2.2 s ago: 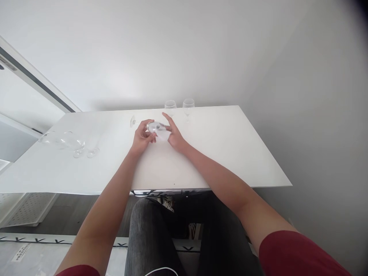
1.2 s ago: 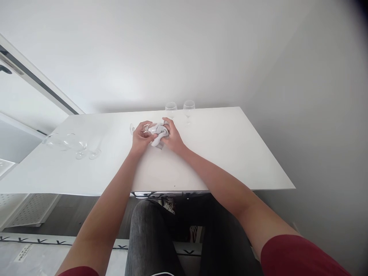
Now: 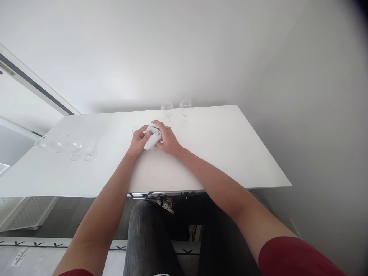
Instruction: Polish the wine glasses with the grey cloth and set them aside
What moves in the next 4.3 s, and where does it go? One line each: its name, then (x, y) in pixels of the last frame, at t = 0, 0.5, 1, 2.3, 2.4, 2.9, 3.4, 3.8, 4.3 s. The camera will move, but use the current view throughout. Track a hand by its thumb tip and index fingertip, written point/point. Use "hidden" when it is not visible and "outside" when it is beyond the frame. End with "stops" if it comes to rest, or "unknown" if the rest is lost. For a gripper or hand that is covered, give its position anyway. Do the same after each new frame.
grey cloth: (153, 136) (157, 132) (160, 124) (152, 137) (149, 137) (148, 148) (150, 140) (156, 139) (162, 136)
clear wine glass: (147, 133) (143, 128) (154, 129) (158, 129) (155, 130) (148, 132) (145, 129) (144, 130) (140, 133)
left hand: (150, 131)/(154, 129) (146, 129)/(143, 122) (151, 131)/(150, 136) (157, 140)/(157, 142) (158, 140)/(157, 139) (142, 132)/(151, 123) (140, 131)/(146, 122) (139, 134)/(136, 119) (140, 139)/(140, 123)
right hand: (156, 139)/(151, 123) (161, 134)/(150, 123) (166, 130)/(161, 114) (149, 135)/(152, 128) (147, 137)/(153, 125) (145, 139)/(148, 142) (151, 134)/(153, 137) (157, 126)/(152, 129) (160, 124)/(155, 131)

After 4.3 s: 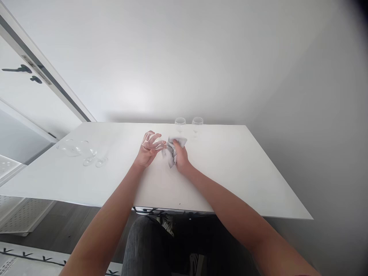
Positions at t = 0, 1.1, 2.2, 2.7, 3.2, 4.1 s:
grey cloth: (174, 150) (164, 159) (175, 168) (156, 143) (150, 152) (157, 153)
clear wine glass: (153, 145) (163, 141) (198, 136) stops
left hand: (155, 151)/(155, 136) (166, 146)/(160, 130) (148, 135)/(155, 147) unknown
right hand: (173, 138)/(168, 144) (166, 163)/(163, 154) (174, 168)/(174, 160) (164, 138)/(167, 135) (163, 138)/(167, 148) (160, 148)/(158, 145)

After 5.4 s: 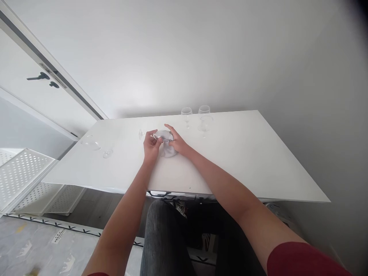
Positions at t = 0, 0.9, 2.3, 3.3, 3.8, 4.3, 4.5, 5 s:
grey cloth: (166, 143) (166, 142) (172, 134) (171, 135) (170, 133) (171, 139) (167, 141) (165, 142)
clear wine glass: (156, 138) (156, 136) (159, 136) (162, 133) (164, 129) (175, 133) (175, 132) (171, 132)
left hand: (164, 138)/(158, 132) (162, 136)/(156, 131) (163, 136)/(161, 134) (169, 140)/(164, 148) (170, 142)/(164, 147) (172, 149)/(169, 151) (175, 147)/(172, 145) (172, 141)/(171, 138)
right hand: (170, 145)/(164, 126) (169, 145)/(162, 127) (169, 132)/(173, 127) (169, 130)/(172, 120) (171, 133)/(173, 118) (173, 129)/(174, 125) (168, 133)/(172, 124) (164, 135)/(168, 128)

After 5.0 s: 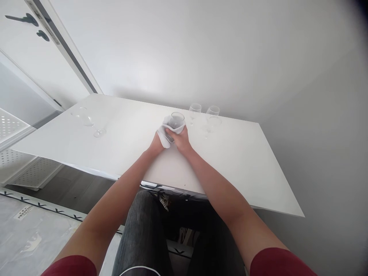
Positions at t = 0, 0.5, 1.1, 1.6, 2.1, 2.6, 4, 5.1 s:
grey cloth: (168, 133) (162, 143) (171, 129) (177, 135) (177, 138) (170, 140) hidden (163, 140)
clear wine glass: (175, 124) (156, 127) (148, 124) (160, 132) (161, 130) (157, 125) (194, 121) (195, 121)
left hand: (176, 134)/(174, 131) (162, 122)/(161, 120) (146, 115)/(149, 116) (170, 140)/(160, 124) (170, 136)/(164, 124) (165, 124)/(154, 120) (192, 134)/(189, 125) unknown
right hand: (168, 126)/(173, 119) (157, 137)/(160, 140) (171, 125)/(171, 127) (175, 124)/(174, 129) (175, 125)/(176, 131) (170, 129)/(171, 139) unknown

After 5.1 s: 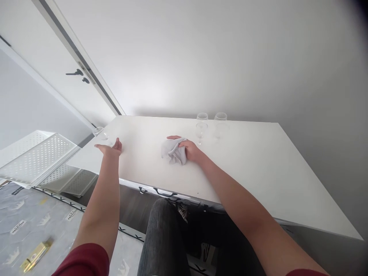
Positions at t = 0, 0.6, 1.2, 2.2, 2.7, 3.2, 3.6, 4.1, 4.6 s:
grey cloth: (174, 150) (179, 142) (176, 142) (178, 138) (179, 128) (175, 136) (179, 141) (183, 143) (183, 142)
clear wine glass: hidden (161, 141) (167, 140) (166, 140) (159, 132) (165, 136) (173, 141) (178, 142) (180, 142)
right hand: (179, 146)/(168, 139) (183, 139)/(181, 126) (179, 146)/(178, 126) (175, 139)/(178, 134) (179, 138)/(177, 132) (181, 136)/(182, 130) (184, 133)/(172, 139) (178, 140)/(173, 138) (184, 132)/(178, 137)

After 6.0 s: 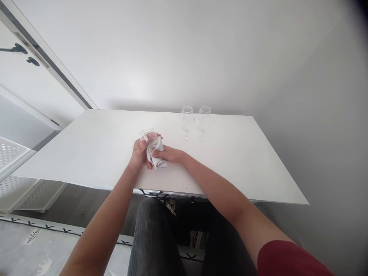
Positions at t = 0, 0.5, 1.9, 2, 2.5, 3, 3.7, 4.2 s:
grey cloth: (156, 153) (164, 137) (162, 148) (163, 153) (215, 160) (210, 146) (202, 144) (162, 148)
clear wine glass: (205, 123) (205, 123) (205, 123) (205, 123) (205, 123) (206, 125) (197, 123) (147, 129)
clear wine glass: (187, 123) (187, 123) (187, 123) (187, 123) (187, 123) (187, 123) (186, 122) (129, 128)
clear wine glass: (149, 140) (128, 132) (147, 137) (149, 136) (161, 139) (180, 132) (178, 130) (123, 137)
clear wine glass: (187, 112) (187, 112) (187, 112) (187, 112) (187, 112) (187, 112) (182, 112) (120, 121)
clear wine glass: (205, 112) (205, 112) (205, 112) (205, 112) (205, 112) (205, 112) (197, 113) (144, 121)
left hand: (145, 140)/(156, 137) (132, 134)/(129, 126) (153, 138)/(146, 130) (157, 139)/(150, 130) (171, 147)/(169, 146) (184, 146)/(186, 133) (183, 137)/(184, 133) (135, 143)/(137, 136)
right hand: (147, 152)/(150, 158) (159, 132)/(159, 134) (161, 146)/(162, 143) (163, 152)/(163, 149) (215, 151)/(217, 148) (202, 140)/(201, 132) (193, 137)/(191, 131) (152, 143)/(154, 139)

